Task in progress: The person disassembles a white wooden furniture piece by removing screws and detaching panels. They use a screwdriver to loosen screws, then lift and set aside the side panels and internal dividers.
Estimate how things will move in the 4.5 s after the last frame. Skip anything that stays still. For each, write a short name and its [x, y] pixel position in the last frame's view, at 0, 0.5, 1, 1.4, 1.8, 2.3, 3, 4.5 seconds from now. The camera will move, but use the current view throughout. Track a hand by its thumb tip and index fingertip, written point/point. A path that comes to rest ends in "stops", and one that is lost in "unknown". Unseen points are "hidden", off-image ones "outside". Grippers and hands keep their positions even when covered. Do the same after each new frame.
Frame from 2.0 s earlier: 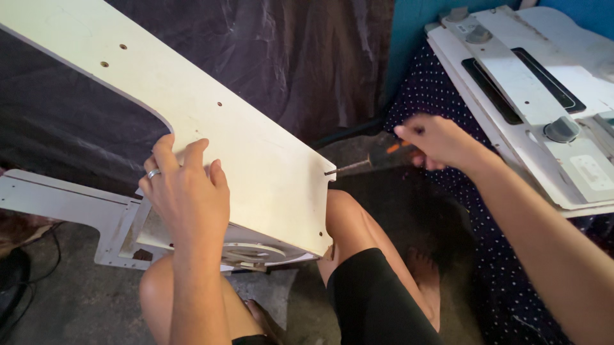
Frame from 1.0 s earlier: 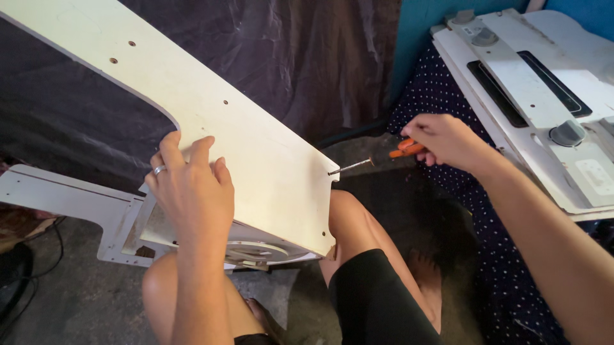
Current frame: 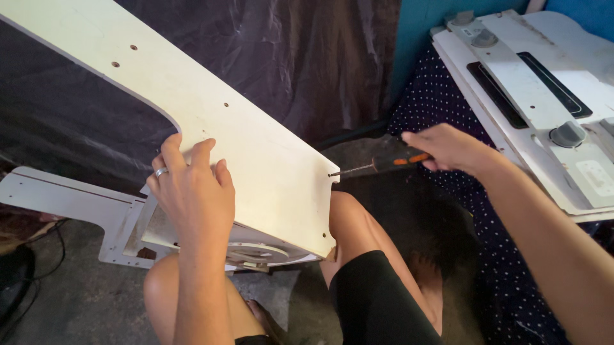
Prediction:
black and orange screwdriver: [382, 164] [382, 160] [382, 150] [380, 153] [383, 156] [382, 158] [384, 154] [405, 220]
white wooden cabinet frame with dividers: [161, 227] [163, 227] [160, 228] [162, 227] [161, 225] [162, 225] [161, 226] [353, 141]
left hand: [223, 166]/[209, 142] [223, 166]/[210, 143] [222, 167]/[210, 144] [223, 167]/[209, 143] [223, 166]/[209, 143] [226, 166]/[210, 143] [228, 169]/[210, 144] [187, 162]/[181, 151]
right hand: [407, 141]/[420, 158] [411, 134]/[417, 137] [414, 125]/[412, 115] [411, 133]/[409, 122] [413, 132]/[411, 119] [415, 129]/[413, 122] [419, 128]/[412, 119] [370, 172]/[365, 177]

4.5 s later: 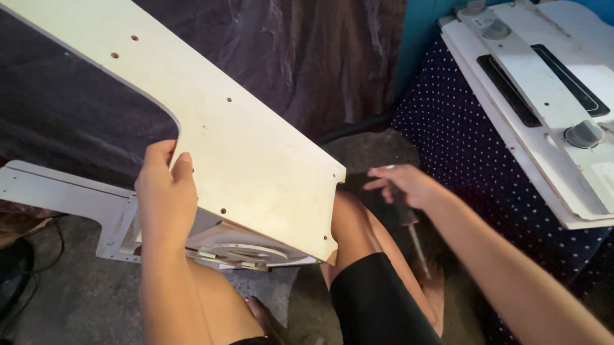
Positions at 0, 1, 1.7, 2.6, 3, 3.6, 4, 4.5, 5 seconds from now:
black and orange screwdriver: [408, 218] [411, 204] [508, 182] outside outside outside outside outside outside
white L-shaped side panel: [233, 145] [267, 116] [335, 124] [449, 118] [482, 117] [554, 109] [565, 85] stops
white wooden cabinet frame with dividers: [200, 228] [200, 228] [200, 228] [200, 228] [200, 228] [200, 228] [200, 228] [200, 228] [219, 197]
left hand: [183, 158]/[177, 147] [208, 135]/[208, 118] [294, 126]/[294, 114] [417, 90]/[421, 83] [452, 79]/[455, 75] [493, 64]/[493, 64] [467, 209]/[451, 180] [289, 214]/[288, 196] [172, 205]/[148, 194]
right hand: [373, 168]/[368, 174] [403, 152]/[399, 151] [496, 161]/[497, 162] outside outside outside outside outside/[600, 161] outside/[602, 157]

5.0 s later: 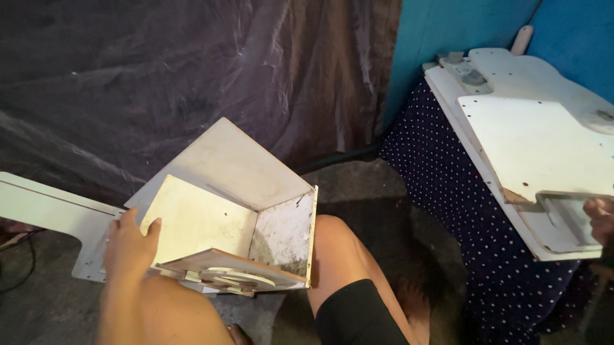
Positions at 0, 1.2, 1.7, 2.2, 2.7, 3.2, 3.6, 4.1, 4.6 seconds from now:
black and orange screwdriver: [608, 254] [351, 233] [367, 204] [379, 182] [379, 184] [379, 186] [379, 187] hidden hidden
white wooden cabinet frame with dividers: [206, 216] [197, 220] [190, 214] [238, 218] [267, 229] [274, 230] [273, 222] [270, 214] [271, 215]
white door panel with round hole: [235, 273] [225, 271] [221, 224] [295, 209] [326, 215] [332, 200] [344, 211] stops
white door panel with squarish window and gray handle: hidden hidden hidden [156, 249] [196, 251] [204, 253] [202, 245] stops
left hand: [158, 221]/[134, 209] [240, 280]/[253, 270] [264, 249]/[269, 238] [310, 240]/[317, 237] [331, 247]/[337, 248] [337, 245]/[343, 247] [319, 257]/[317, 261] [228, 216]/[214, 198] [247, 219]/[235, 199]
right hand: [594, 187]/[566, 195] [314, 201]/[316, 201] [307, 169]/[303, 157] [349, 178]/[346, 169] [353, 200]/[351, 200] [348, 197]/[345, 196] [351, 184]/[353, 187] [292, 199]/[304, 192] [301, 200]/[308, 198]

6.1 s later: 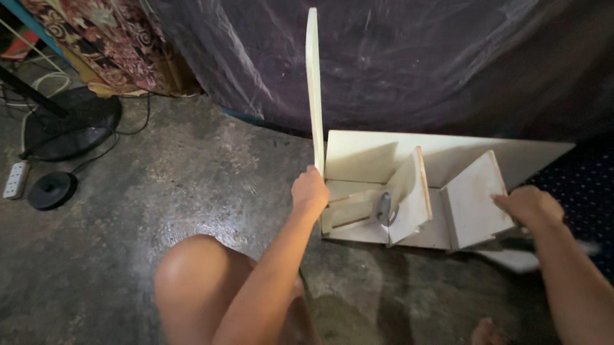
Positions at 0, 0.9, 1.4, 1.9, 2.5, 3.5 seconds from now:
black and orange screwdriver: [532, 241] hidden hidden hidden [419, 322] [391, 301]
white wooden cabinet frame with dividers: [417, 192] [432, 196] [434, 203] [424, 201] [418, 202] [429, 203]
white door panel with squarish window and gray handle: [355, 213] [355, 213] [375, 244] [369, 240] [395, 243] [424, 204]
left hand: [318, 182]/[313, 176] [360, 198]/[347, 183] [363, 203]/[347, 187] [350, 203]/[339, 190] [323, 200]/[320, 188] [366, 178]/[362, 161]
right hand: [494, 199]/[511, 209] [473, 201]/[465, 200] [383, 246]/[384, 242] [381, 266]/[388, 265] [401, 278]/[398, 281] [401, 248]/[389, 250]

